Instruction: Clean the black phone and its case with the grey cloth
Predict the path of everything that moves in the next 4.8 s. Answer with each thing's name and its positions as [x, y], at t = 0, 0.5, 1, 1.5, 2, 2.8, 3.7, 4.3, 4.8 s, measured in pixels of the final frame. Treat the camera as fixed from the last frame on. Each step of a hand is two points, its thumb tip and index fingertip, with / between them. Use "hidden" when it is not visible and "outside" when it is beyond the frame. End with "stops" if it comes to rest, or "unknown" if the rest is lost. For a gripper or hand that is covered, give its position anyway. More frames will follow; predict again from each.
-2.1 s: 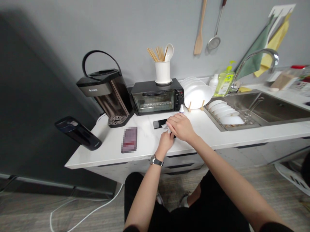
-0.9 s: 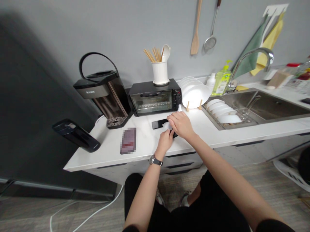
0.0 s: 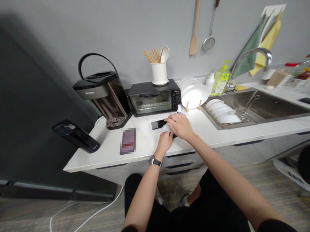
black phone case: [174, 135] [176, 128] [175, 133] [174, 129] [175, 132] [175, 131] [174, 137] [175, 132] [177, 134]
grey cloth: [167, 127] [175, 118] [169, 127] [175, 120] [172, 123] [172, 124] [168, 128] [176, 124] [174, 126]
left hand: [172, 132]/[173, 136] [173, 131]/[174, 129] [172, 131]/[173, 134] [172, 131]/[174, 132] [173, 132]/[175, 131] [174, 132]/[175, 134] [173, 134]/[174, 137] [175, 133]/[176, 133] [176, 133]/[176, 135]
right hand: [166, 123]/[165, 123] [179, 109]/[181, 120] [170, 121]/[170, 124] [176, 112]/[176, 123] [177, 115]/[174, 120] [176, 118]/[174, 123] [170, 123]/[169, 127] [179, 116]/[178, 125] [176, 118]/[176, 125]

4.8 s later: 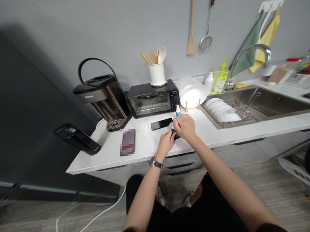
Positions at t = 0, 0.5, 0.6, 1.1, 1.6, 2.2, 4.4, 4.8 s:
black phone case: [176, 135] [174, 129] [172, 130] [176, 131] [172, 138] [171, 141] [181, 133] [175, 137]
grey cloth: [171, 127] [197, 128] [201, 128] [189, 123] [179, 131] [174, 135] [177, 135] [181, 131]
left hand: [175, 133]/[176, 135] [172, 136]/[172, 136] [170, 136]/[170, 136] [170, 137]/[173, 136] [172, 139]/[173, 138] [171, 141]/[175, 142] [168, 143]/[170, 145] [173, 139]/[175, 136]
right hand: [174, 119]/[174, 126] [200, 116]/[202, 124] [204, 117]/[205, 124] [197, 118]/[191, 119] [182, 125]/[179, 128] [176, 132]/[175, 135] [161, 143]/[159, 141] [181, 126]/[180, 131]

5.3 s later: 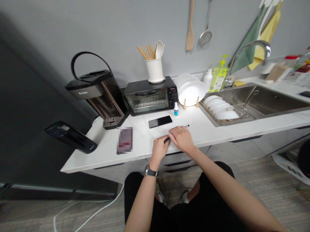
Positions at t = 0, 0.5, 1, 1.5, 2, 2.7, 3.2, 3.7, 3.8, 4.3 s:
black phone case: [170, 138] [179, 130] [167, 136] [172, 134] [179, 130] [180, 128] [172, 135] [179, 131] [181, 129] [172, 137]
grey cloth: [177, 130] [174, 131] [182, 124] [176, 127] [174, 132] [177, 129] [175, 127] [170, 133] [176, 131] [178, 132]
right hand: [169, 134]/[170, 134] [159, 140]/[157, 137] [167, 130]/[166, 129] [174, 127]/[174, 126] [156, 148]/[155, 137] [160, 140]/[159, 131] [173, 127]/[172, 124] [151, 152]/[152, 137] [160, 144]/[161, 129] [182, 134]/[177, 127]

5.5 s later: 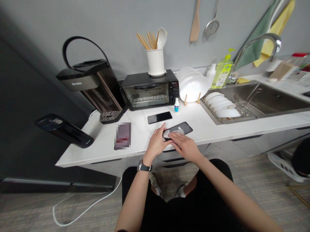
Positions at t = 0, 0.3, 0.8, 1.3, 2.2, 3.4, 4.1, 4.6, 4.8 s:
grey cloth: [172, 133] [181, 127] [171, 134] [180, 123] [176, 125] [184, 130] [173, 134] [169, 128] [169, 133]
right hand: [174, 143]/[168, 135] [181, 133]/[182, 124] [167, 147]/[164, 137] [176, 132]/[179, 124] [173, 133]/[176, 127] [184, 132]/[186, 128] [174, 150]/[176, 132] [160, 143]/[165, 129] [163, 153]/[165, 136]

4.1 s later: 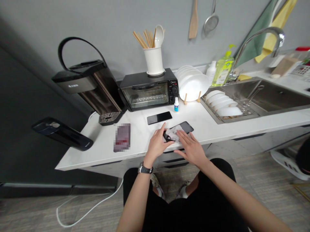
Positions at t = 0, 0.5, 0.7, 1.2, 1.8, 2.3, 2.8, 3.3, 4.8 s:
grey cloth: [173, 135] [169, 129] [169, 134] [174, 126] [188, 126] [170, 136] [170, 131] [168, 131] [186, 119]
left hand: [172, 142]/[166, 122] [168, 140]/[164, 123] [167, 140]/[164, 123] [171, 140]/[165, 123] [173, 141]/[167, 122] [168, 142]/[165, 123] [170, 141]/[166, 124] [172, 141]/[167, 123] [154, 120]/[156, 117]
right hand: [174, 151]/[176, 133] [160, 144]/[165, 129] [163, 155]/[165, 137] [169, 136]/[173, 125] [183, 132]/[188, 122] [170, 151]/[170, 135] [166, 152]/[166, 131] [164, 147]/[165, 129] [194, 118]/[192, 120]

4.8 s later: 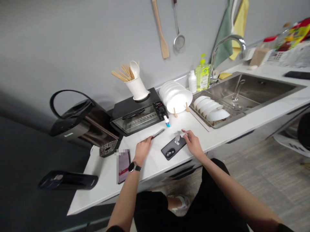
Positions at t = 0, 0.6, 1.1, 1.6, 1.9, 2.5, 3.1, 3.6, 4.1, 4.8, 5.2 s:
grey cloth: [179, 136] [182, 140] [175, 141] [183, 142] [178, 138] [183, 140] [170, 153] [180, 137] [174, 154] [171, 148] [183, 140]
black phone: [156, 135] [176, 149] [173, 151] [175, 148] [174, 151] [173, 148] [176, 147] [173, 149] [175, 147] [176, 146] [173, 147]
left hand: [151, 142]/[152, 138] [172, 150]/[171, 145] [175, 160]/[165, 144] [174, 160]/[167, 145] [174, 160]/[166, 145] [173, 159]/[163, 144] [170, 160]/[162, 144] [172, 158]/[164, 144] [171, 159]/[162, 143] [167, 160]/[163, 145] [173, 158]/[163, 144]
right hand: [185, 135]/[184, 135] [181, 141]/[178, 140] [172, 150]/[170, 142] [181, 154]/[177, 146] [173, 150]/[171, 140] [181, 151]/[178, 141] [168, 169]/[164, 156] [172, 149]/[173, 138] [176, 165]/[170, 153] [163, 165]/[160, 153] [181, 149]/[179, 138]

